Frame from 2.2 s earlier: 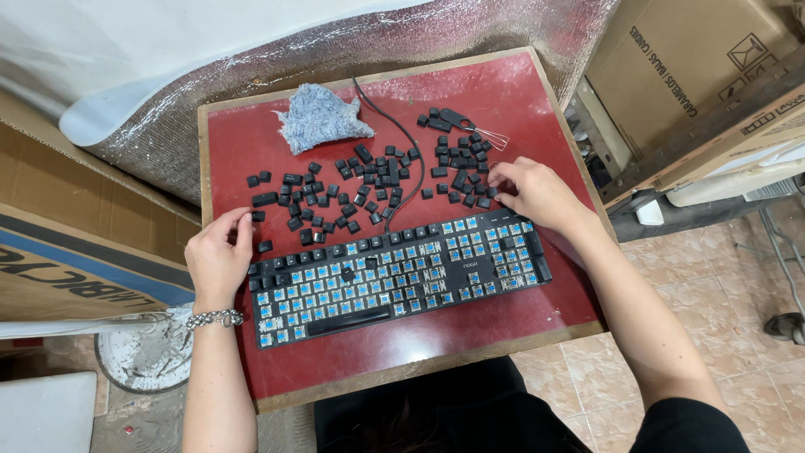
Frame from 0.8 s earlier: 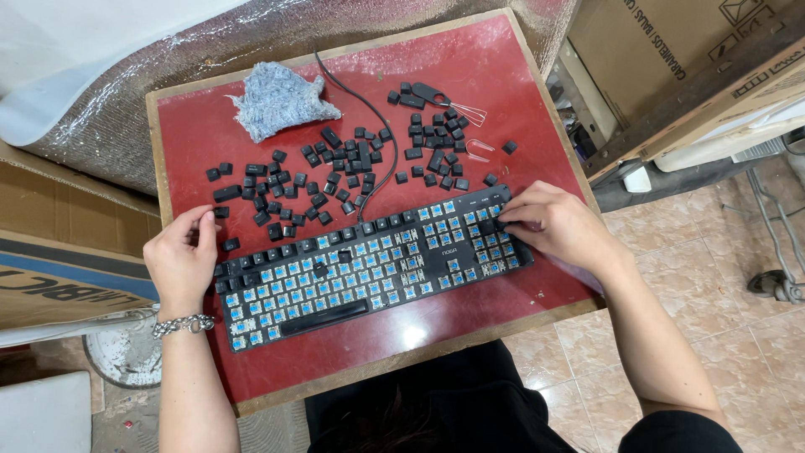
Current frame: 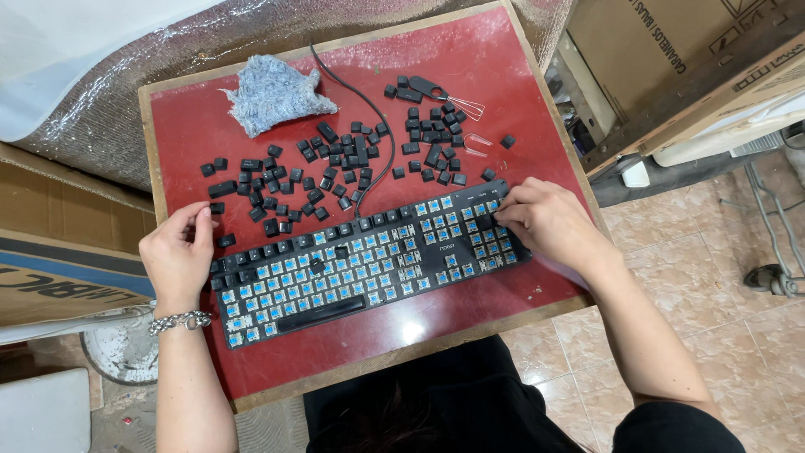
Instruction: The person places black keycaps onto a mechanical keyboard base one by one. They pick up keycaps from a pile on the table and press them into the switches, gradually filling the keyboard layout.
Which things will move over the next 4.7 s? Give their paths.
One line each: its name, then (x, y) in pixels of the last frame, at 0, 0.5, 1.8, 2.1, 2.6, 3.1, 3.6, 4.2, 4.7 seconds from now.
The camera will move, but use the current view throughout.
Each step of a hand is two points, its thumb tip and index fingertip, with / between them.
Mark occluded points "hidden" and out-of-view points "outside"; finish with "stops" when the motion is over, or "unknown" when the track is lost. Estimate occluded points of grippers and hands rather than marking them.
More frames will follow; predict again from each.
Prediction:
black keycap: hidden (457, 154) (492, 216) (490, 233) stops
right hand: (503, 220)/(498, 222) (476, 160)/(465, 166) (502, 225)/(494, 213) (500, 242)/(498, 234) (496, 243)/(494, 237) (491, 239)/(485, 234) (491, 239)/(486, 236) (499, 239)/(495, 231) (488, 198)/(484, 195)

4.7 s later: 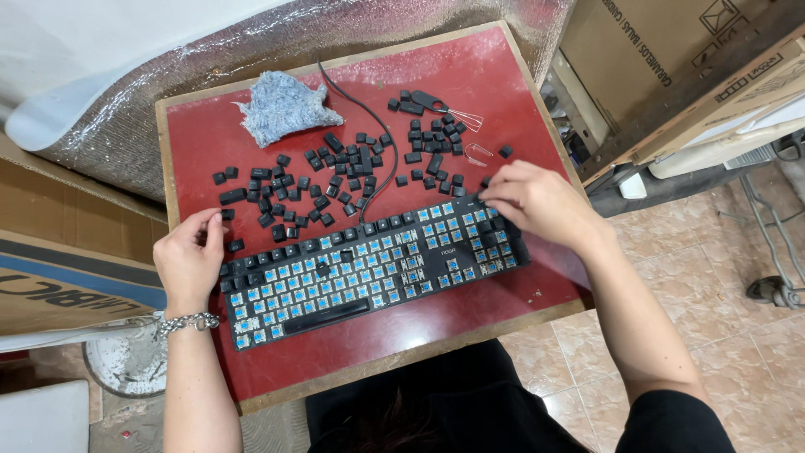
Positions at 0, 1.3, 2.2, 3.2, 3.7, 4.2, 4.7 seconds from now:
black keycap: hidden (458, 144) (507, 245) (505, 243) (502, 244) stops
right hand: (487, 204)/(483, 201) (465, 153)/(462, 140) (515, 253)/(510, 244) (513, 256)/(508, 251) (509, 256)/(506, 251) (507, 254)/(502, 252) (504, 256)/(497, 246)

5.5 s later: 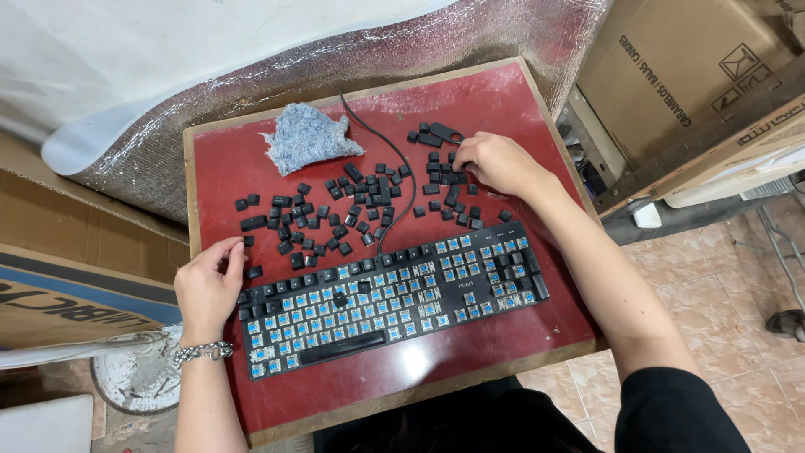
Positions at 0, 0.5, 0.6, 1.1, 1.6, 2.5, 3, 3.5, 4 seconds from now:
black keycap: (457, 167) (466, 179) (469, 182) (492, 252) (493, 259) stops
left hand: (238, 245)/(242, 239) (238, 245)/(243, 239) (239, 245)/(244, 239) (239, 245)/(244, 241) (239, 243)/(244, 241) (239, 243)/(243, 238) (215, 241)/(219, 237) stops
right hand: (469, 168)/(463, 169) (477, 179)/(464, 179) (478, 186)/(470, 179) (502, 262)/(492, 249) (497, 269)/(496, 257) (495, 262)/(498, 259) (479, 224)/(481, 225) (451, 184)/(442, 185) (436, 213)/(433, 203)

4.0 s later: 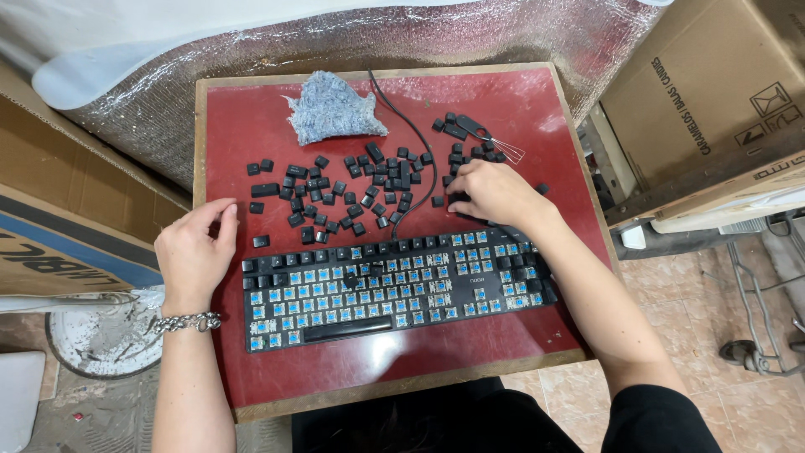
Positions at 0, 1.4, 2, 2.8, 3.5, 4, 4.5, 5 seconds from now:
black keycap: (452, 199) (476, 238) (488, 307) stops
left hand: (229, 208)/(234, 203) (242, 210)/(244, 204) (242, 210)/(246, 211) (241, 210)/(246, 211) (242, 210)/(248, 211) (244, 210)/(249, 212) (245, 211)/(248, 206) (236, 210)/(238, 204)
right hand: (455, 207)/(453, 197) (479, 247)/(474, 236) (494, 319)/(489, 309) (485, 318)/(483, 309) (487, 314)/(482, 309) (487, 312)/(482, 311) (489, 291)/(489, 289) (468, 211)/(468, 209)

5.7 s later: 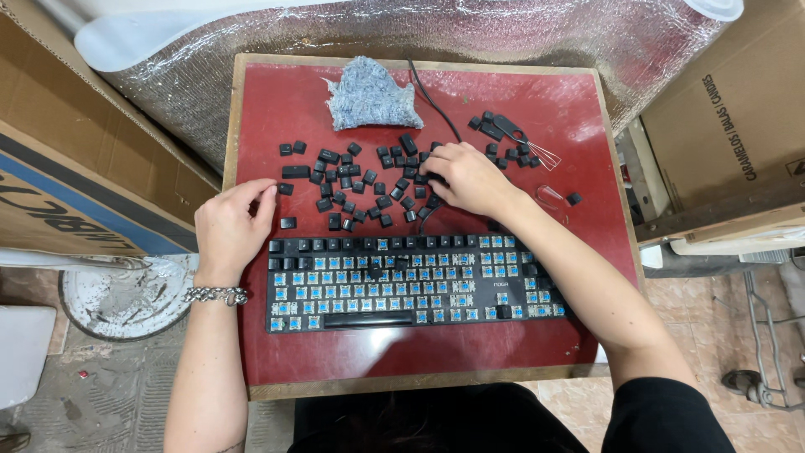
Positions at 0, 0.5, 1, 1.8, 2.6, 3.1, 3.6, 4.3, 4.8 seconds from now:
black keycap: hidden hidden (477, 207) (556, 292) (551, 295) stops
right hand: (431, 184)/(424, 173) (476, 202)/(469, 196) (485, 217)/(481, 209) (565, 308)/(558, 290) (556, 309)/(556, 299) (551, 308)/(549, 297) (560, 308)/(548, 297) (571, 291)/(556, 289) (456, 218)/(443, 222)

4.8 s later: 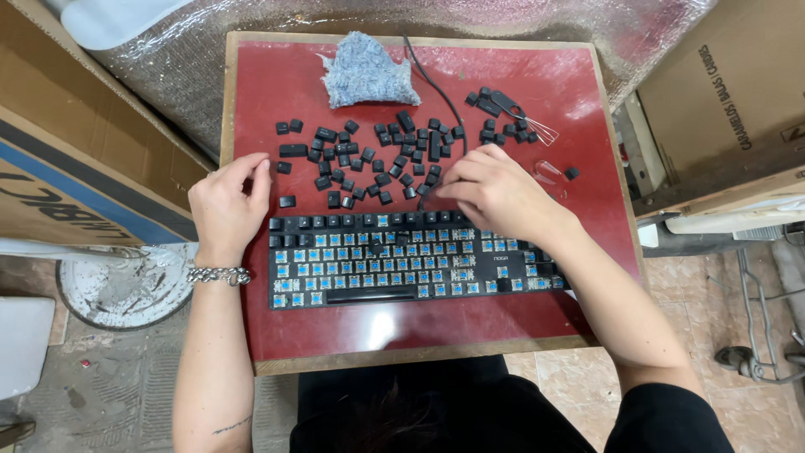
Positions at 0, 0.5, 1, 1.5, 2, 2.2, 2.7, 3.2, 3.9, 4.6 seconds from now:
black keycap: hidden (384, 179) (380, 190) (299, 296) (300, 298) (299, 300) (308, 302) stops
left hand: (263, 162)/(268, 159) (252, 160)/(258, 154) (245, 158)/(251, 153) (255, 162)/(259, 158) (255, 162)/(260, 159) (259, 165)/(266, 160) (296, 188)/(298, 188) (285, 217)/(286, 213) (301, 232)/(299, 217) (368, 155)/(368, 155)
right hand: (456, 193)/(443, 197) (392, 184)/(386, 177) (379, 195)/(375, 187) (289, 304)/(293, 302) (292, 302)/(299, 304) (293, 305)/(298, 304) (419, 257)/(416, 251) (518, 207)/(512, 204) (518, 205)/(512, 201) (514, 215)/(507, 211)

